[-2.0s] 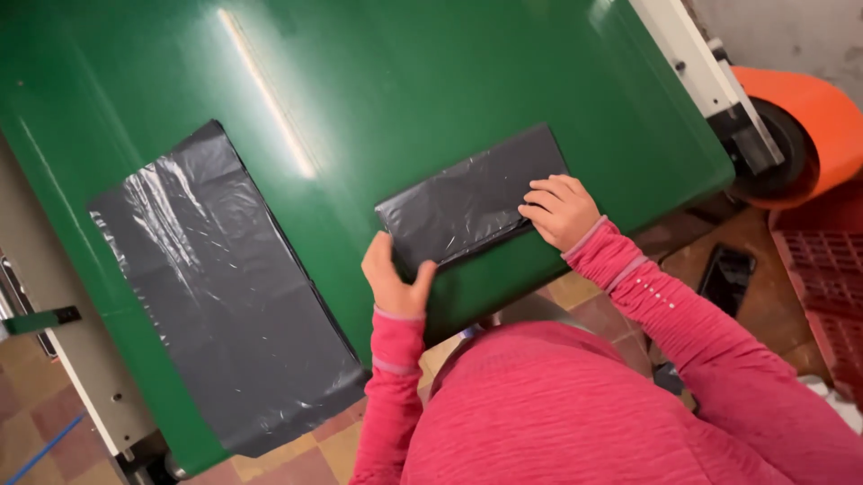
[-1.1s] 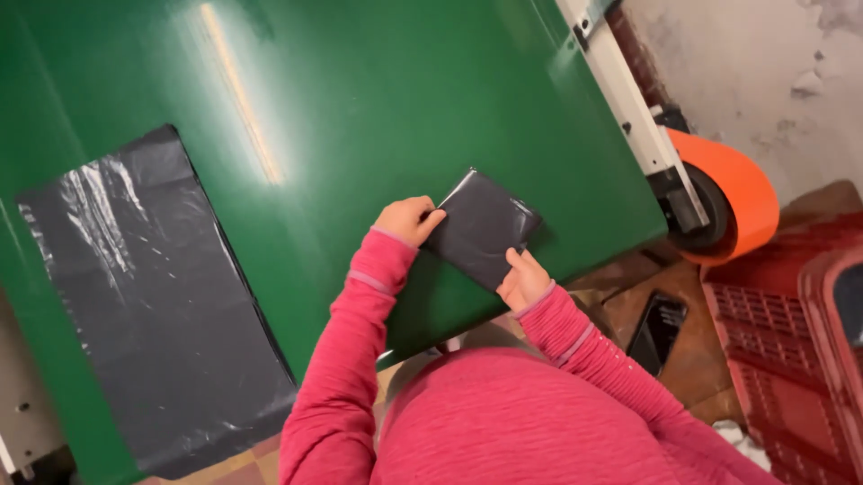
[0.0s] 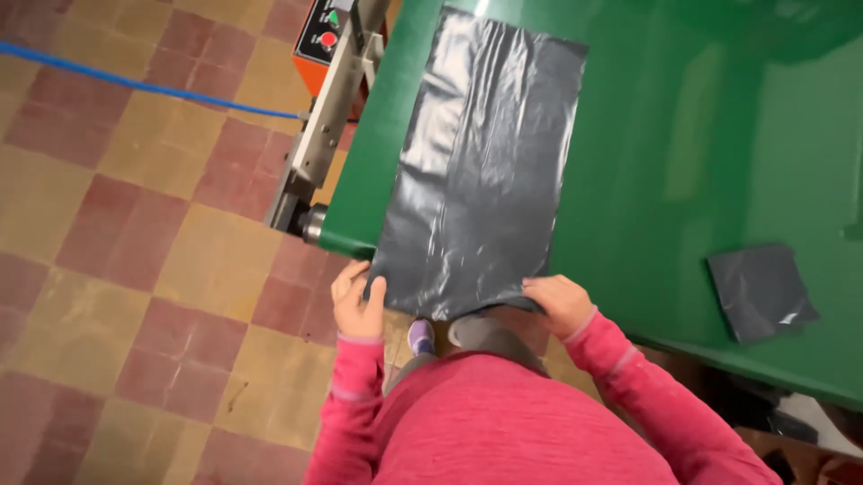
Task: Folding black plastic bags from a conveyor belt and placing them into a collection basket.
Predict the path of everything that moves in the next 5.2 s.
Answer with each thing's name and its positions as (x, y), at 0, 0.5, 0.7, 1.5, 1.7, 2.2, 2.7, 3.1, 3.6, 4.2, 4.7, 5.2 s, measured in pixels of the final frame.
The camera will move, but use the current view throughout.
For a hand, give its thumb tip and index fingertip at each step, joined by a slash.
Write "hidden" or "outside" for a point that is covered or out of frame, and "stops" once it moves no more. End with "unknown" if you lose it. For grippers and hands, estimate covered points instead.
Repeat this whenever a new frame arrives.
black plastic bag: (762, 291) (762, 291) (762, 291) (762, 291) (762, 291) (762, 291) (762, 291) (762, 291) (777, 310) (796, 335) outside outside
black plastic bag: (480, 168) (507, 129) (498, 130) (482, 157) (487, 152) (514, 180) (518, 186) (627, 214) (749, 284) (738, 292) outside outside
left hand: (381, 278)/(374, 272) (461, 67)/(456, 44) (461, 64)/(455, 40) (395, 92)/(415, 105) (429, 149)/(416, 113) (480, 198)/(475, 201) (518, 150)/(501, 141) (663, 200)/(664, 190) (784, 247)/(763, 240) (822, 306)/(828, 288) outside outside
right hand: (536, 304)/(525, 286) (595, 82)/(604, 79) (575, 65)/(586, 49) (548, 174)/(548, 165) (544, 183)/(543, 175) (483, 226)/(478, 208) (538, 206)/(534, 205) (647, 240)/(671, 237) (798, 305)/(859, 315) (847, 335)/outside outside outside

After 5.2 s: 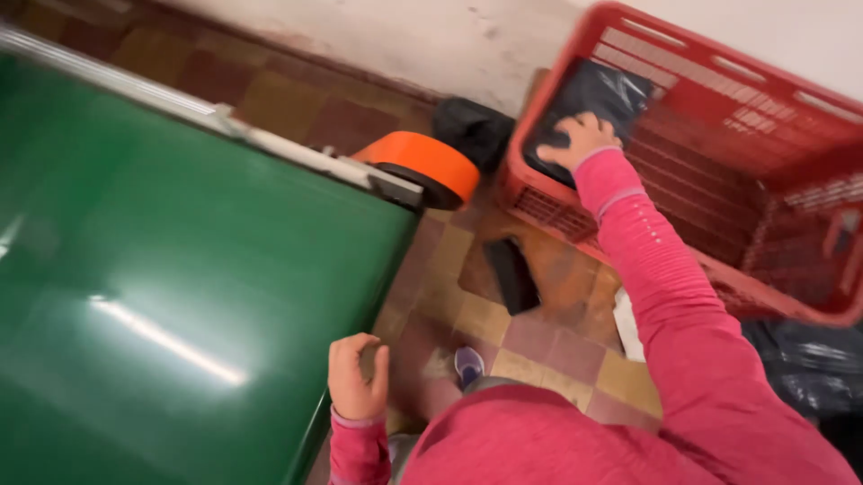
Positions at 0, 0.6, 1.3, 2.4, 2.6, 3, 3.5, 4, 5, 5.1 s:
black plastic bag: hidden (95, 408) (95, 408) (95, 408) (95, 408) (95, 408) (95, 408) (95, 408) (95, 408) (172, 357)
left hand: (378, 351)/(369, 343) (317, 464)/(299, 465) outside outside outside outside outside outside (308, 449)/(288, 418) (313, 436)/(304, 414)
right hand: (542, 160)/(561, 129) (471, 211)/(481, 209) outside outside outside outside outside outside (378, 358)/(327, 332) (383, 320)/(346, 312)

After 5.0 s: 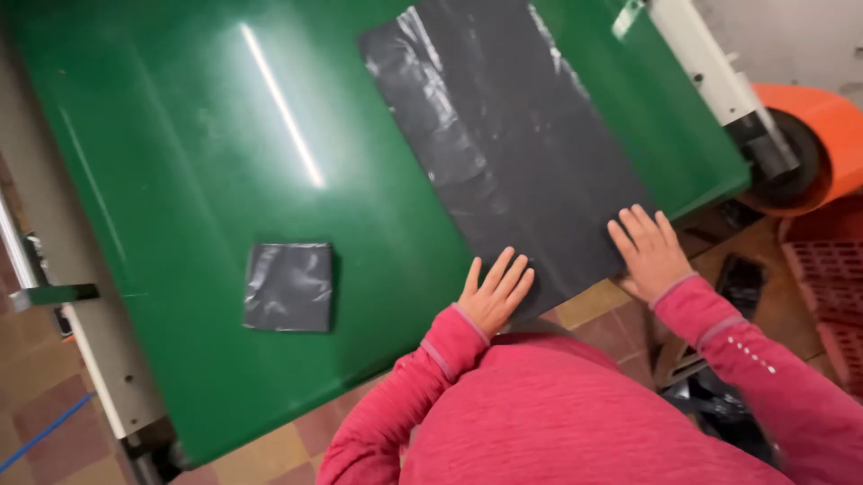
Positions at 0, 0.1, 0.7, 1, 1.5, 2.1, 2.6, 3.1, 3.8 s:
black plastic bag: (289, 287) (289, 287) (289, 287) (289, 287) (289, 287) (289, 287) (289, 287) (289, 287) (302, 274)
black plastic bag: (510, 148) (505, 150) (494, 138) (494, 145) (494, 162) (504, 155) (530, 171) (556, 164) (329, 250)
left hand: (506, 305)/(523, 270) (517, 298)/(533, 276) (409, 91)/(402, 88) (405, 94)/(393, 102) (377, 162)/(424, 149) (465, 229)/(463, 216) (486, 142)/(487, 167) (506, 158)/(500, 159) (274, 275)/(251, 279)
right hand: (619, 280)/(605, 226) (646, 252)/(628, 220) (540, 40)/(542, 30) (514, 54)/(515, 32) (559, 119)/(553, 114) (516, 214)/(500, 192) (561, 195)/(554, 182) (571, 182)/(576, 173) (323, 280)/(327, 241)

